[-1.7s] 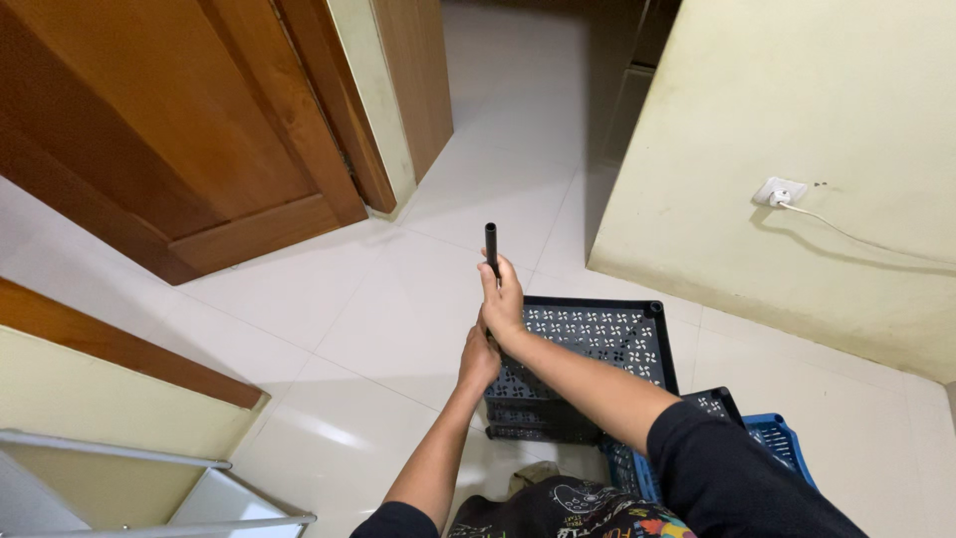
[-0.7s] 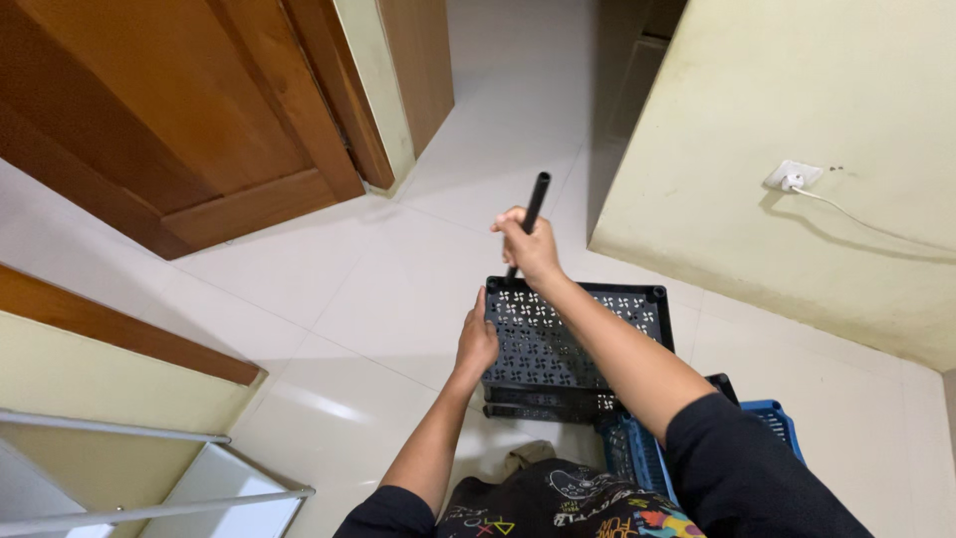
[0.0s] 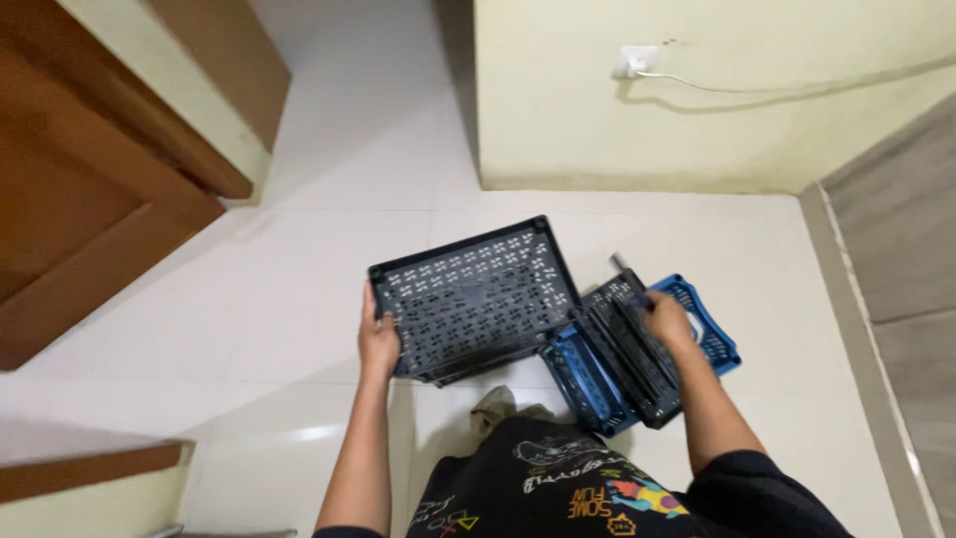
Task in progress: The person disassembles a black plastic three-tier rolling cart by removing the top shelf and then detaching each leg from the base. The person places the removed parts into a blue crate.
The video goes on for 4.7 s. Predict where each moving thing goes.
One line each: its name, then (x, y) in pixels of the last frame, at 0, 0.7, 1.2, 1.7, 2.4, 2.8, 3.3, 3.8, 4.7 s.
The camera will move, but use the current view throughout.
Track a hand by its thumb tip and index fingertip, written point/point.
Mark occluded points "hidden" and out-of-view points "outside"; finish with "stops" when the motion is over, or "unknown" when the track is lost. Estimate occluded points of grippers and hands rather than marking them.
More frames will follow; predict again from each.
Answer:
black plastic cart base: (478, 363) (480, 342) (472, 373) (481, 404) (478, 444) (484, 451) (473, 439) (454, 445) (450, 434)
black perforated shelf tray: (472, 299) (474, 271) (463, 285) (465, 315) (465, 327) (479, 333) (449, 349) (442, 350) (438, 340)
black plastic cart leg: (645, 299) (663, 346) stops
black plastic cart leg: hidden hidden (549, 343) (558, 368) hidden hidden (558, 433) (530, 438) (524, 409)
left hand: (388, 311)/(365, 279) (375, 342)/(393, 316) (377, 382)/(390, 356) (379, 409)/(389, 382) (390, 400)/(397, 385) (396, 404)/(395, 383) (353, 421)/(353, 403) (534, 414)/(530, 401) (531, 393)/(537, 383)
right hand: (644, 308)/(642, 292) (598, 262)/(572, 260) (573, 296)/(554, 273) (580, 325)/(558, 312) (394, 438)/(381, 430) (396, 441)/(384, 426) (541, 409)/(525, 378) (522, 427)/(537, 414) (513, 436)/(521, 413)

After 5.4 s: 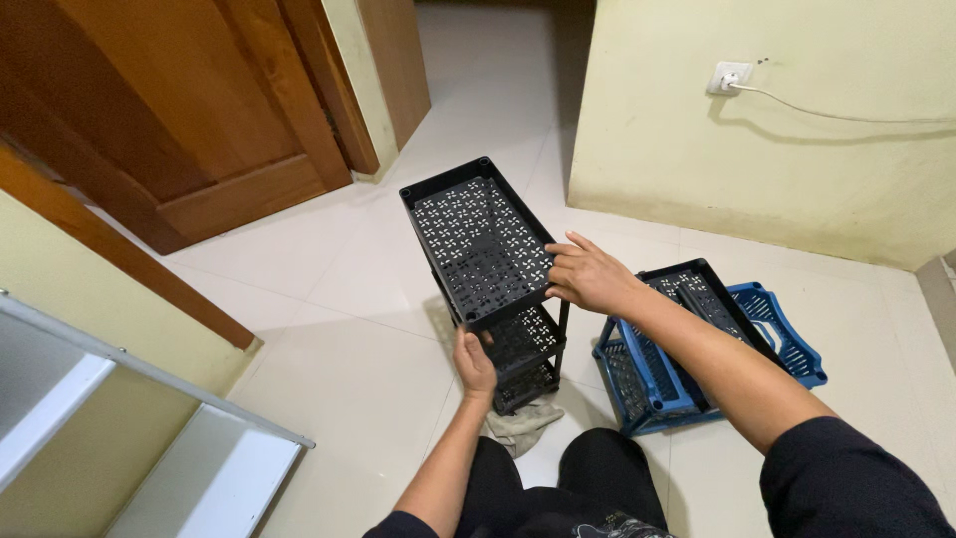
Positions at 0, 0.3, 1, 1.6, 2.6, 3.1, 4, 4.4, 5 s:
black plastic cart base: (520, 344) (523, 332) (514, 308) (523, 315) (536, 338) (516, 332) (519, 327) (520, 326) (510, 337)
black perforated shelf tray: (478, 242) (493, 228) (508, 198) (519, 204) (551, 214) (555, 225) (512, 241) (516, 245) (515, 251)
black plastic cart leg: (563, 318) (563, 318) (563, 318) (563, 318) (563, 318) (563, 318) (444, 321) (446, 333) (446, 333)
black plastic cart leg: hidden hidden hidden hidden hidden (548, 324) (601, 310) (601, 310) (597, 319)
black plastic cart leg: (478, 351) (481, 334) (469, 284) (473, 293) hidden hidden hidden hidden hidden
left hand: (472, 332)/(474, 321) (496, 330)/(466, 317) (478, 275)/(475, 269) (478, 281)/(472, 271) (511, 313)/(478, 286) (564, 316)/(558, 299) (442, 298)/(456, 304) (519, 338)/(515, 335) (624, 300)/(624, 280)
right hand: (549, 295)/(559, 282) (555, 279)/(564, 270) (540, 251)/(549, 243) (536, 268)/(545, 262) (537, 292)/(542, 282) (526, 297)/(543, 294) (573, 267)/(578, 239) (573, 286)/(597, 274) (569, 301)/(594, 287)

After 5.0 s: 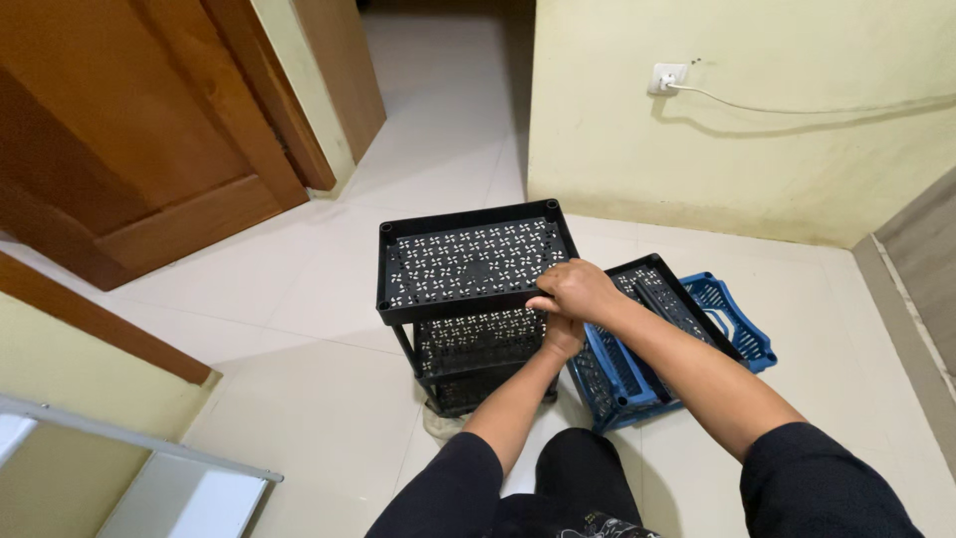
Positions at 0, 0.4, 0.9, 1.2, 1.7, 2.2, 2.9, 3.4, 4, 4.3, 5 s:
black plastic cart base: (478, 348) (477, 348) (474, 352) (486, 356) (491, 348) (491, 348) (491, 348) (491, 347) (492, 347) (505, 348) (507, 346)
black perforated shelf tray: (475, 263) (476, 261) (474, 265) (480, 266) (480, 265) (498, 246) (708, 301) (675, 331) (661, 332) stops
black plastic cart leg: (408, 350) (408, 350) (408, 350) (408, 350) (408, 350) (408, 350) (408, 350) (408, 350) (408, 350) (408, 350) (439, 359)
left hand: (585, 305)/(585, 285) (592, 302)/(577, 280) (555, 328)/(547, 313) (398, 345)/(381, 335) (394, 239)/(404, 246) (387, 223)/(410, 226) (527, 359)/(531, 332) (483, 402)/(488, 386) (442, 391)/(417, 380) (452, 394)/(449, 375) (441, 380)/(452, 380)
right hand: (531, 310)/(554, 295) (531, 309)/(550, 292) (528, 309)/(548, 295) (533, 312)/(556, 299) (530, 311)/(554, 299) (553, 297)/(580, 286) (701, 365)/(726, 380) (659, 372)/(676, 382) (583, 360)/(580, 345) (465, 383)/(462, 347) (419, 370)/(439, 382)

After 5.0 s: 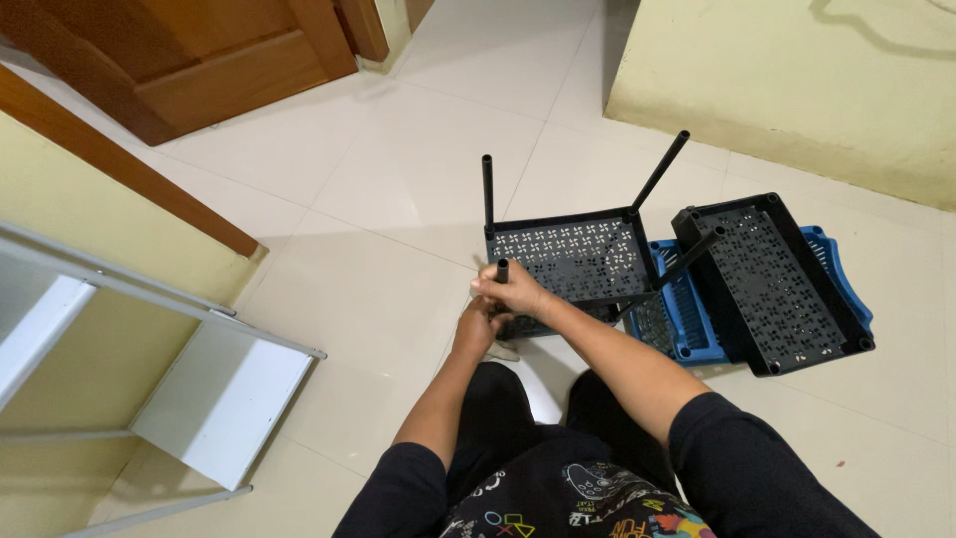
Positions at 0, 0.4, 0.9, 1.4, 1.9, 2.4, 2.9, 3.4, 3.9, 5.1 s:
black plastic cart base: (571, 263) (572, 260) (573, 259) (556, 276) (548, 280) (546, 279) (545, 279) (544, 275) (550, 287) (551, 296)
black plastic cart leg: (502, 287) (508, 281) (555, 249) (721, 329) (681, 288) (691, 293) (686, 299) (831, 256) (770, 275) (811, 287)
black plastic cart leg: (689, 259) (689, 259) (689, 259) (689, 259) (690, 301) (698, 306) (696, 320) (852, 271) (778, 287) (810, 312)
black plastic cart leg: (660, 170) (660, 170) (660, 170) (660, 170) (660, 170) (660, 170) (660, 170) (660, 170) (660, 170) (684, 229)
left hand: (491, 290)/(503, 290) (508, 316)/(503, 298) (507, 312)/(496, 296) (499, 316)/(487, 286) (561, 323)/(569, 319) (558, 321)/(566, 318) (558, 319)/(564, 316) (557, 320)/(563, 315) (546, 313)/(548, 304) (470, 306)/(467, 263)
right hand: (472, 284)/(491, 298) (494, 270)/(494, 267) (522, 233)/(512, 235) (694, 305)/(713, 279) (643, 271)/(638, 282) (649, 275)/(650, 265) (648, 284)/(648, 293) (787, 220)/(801, 218) (724, 259)/(741, 238) (646, 204)/(639, 235)

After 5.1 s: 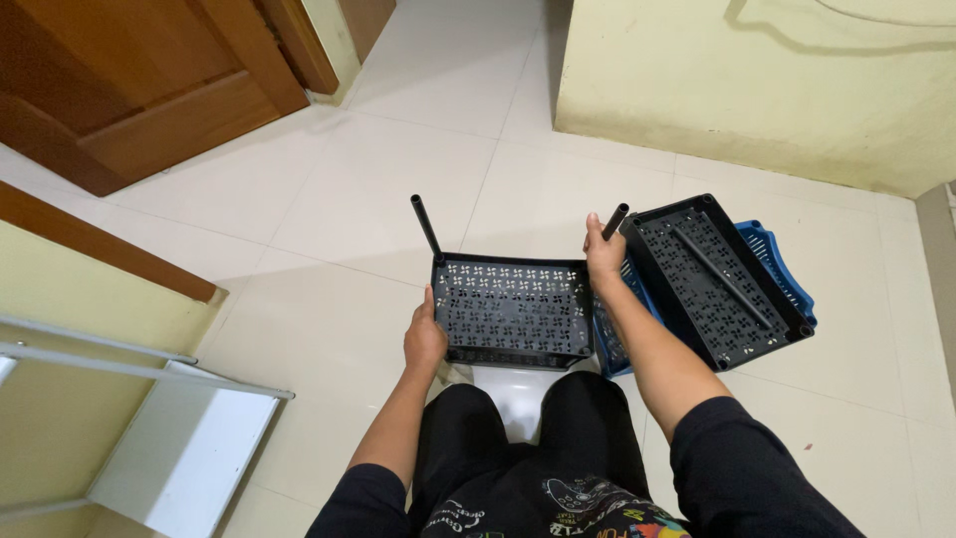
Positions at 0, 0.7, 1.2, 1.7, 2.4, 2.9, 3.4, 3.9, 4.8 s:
black plastic cart base: (511, 309) (511, 315) (512, 318) (499, 320) (496, 283) (485, 287) (491, 285) stops
black plastic cart leg: (606, 233) (607, 242) (610, 241) (598, 273) (586, 299) (517, 350) (527, 348) (529, 349) (532, 356)
left hand: (432, 325)/(426, 283) (431, 326)/(427, 286) (432, 329)/(428, 288) (426, 299)/(426, 268) (499, 361)/(519, 343) (505, 371)/(505, 337) (511, 370)/(517, 349) (518, 372)/(521, 346) (529, 375)/(529, 350)
right hand: (591, 214)/(587, 244) (602, 223)/(594, 244) (588, 233)/(593, 260) (576, 262)/(578, 285) (571, 285)/(574, 310) (498, 343)/(504, 363) (520, 329)/(519, 347) (513, 345)/(531, 359) (529, 330)/(532, 349)

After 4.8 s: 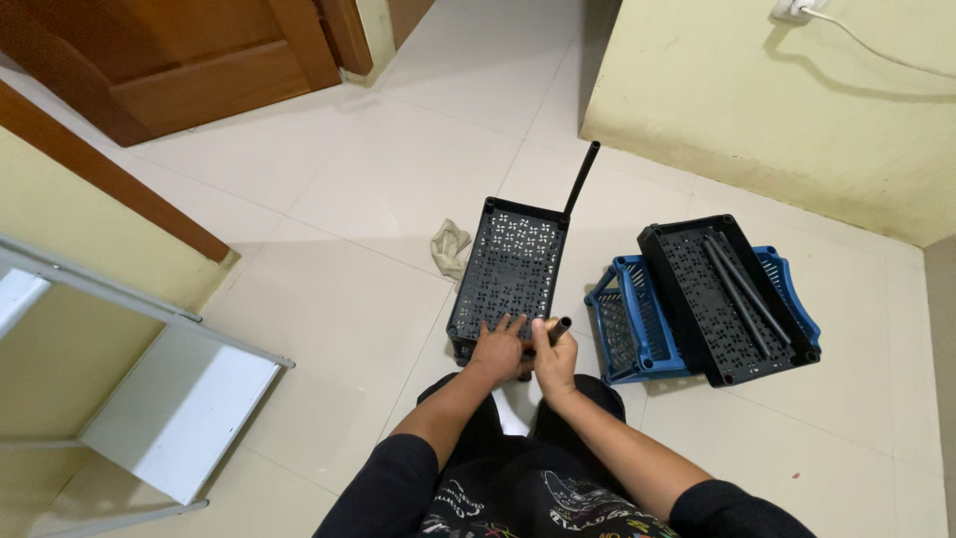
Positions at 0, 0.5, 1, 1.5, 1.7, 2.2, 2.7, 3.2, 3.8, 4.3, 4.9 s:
black plastic cart base: (508, 278) (515, 278) (513, 281) (498, 285) (494, 288) (478, 281) (457, 300) (468, 305) (469, 304) (469, 306) (477, 301)
black plastic cart leg: (548, 339) (552, 344) (536, 334) (725, 277) (719, 287) (727, 299) stops
black plastic cart leg: (581, 179) (581, 179) (581, 179) (581, 179) (581, 179) (600, 198) (565, 271) (564, 281) (568, 275) (607, 250) (747, 262)
left hand: (531, 367)/(533, 344) (538, 376)/(536, 349) (541, 375)/(541, 341) (514, 371)/(509, 356) (500, 375)/(496, 358) (456, 364)/(459, 354) (506, 365)/(514, 321) (525, 353)/(536, 337) (525, 355)/(539, 340) (526, 353)/(538, 337) (442, 323)/(438, 300)
right hand: (538, 322)/(538, 340) (531, 336)/(546, 349) (507, 326)/(523, 333) (709, 276)/(712, 256) (708, 287)/(716, 263) (553, 239)/(570, 208) (542, 284)/(545, 311) (549, 298)/(556, 320) (544, 302)/(555, 319) (540, 281)/(546, 300) (692, 279)/(696, 259)

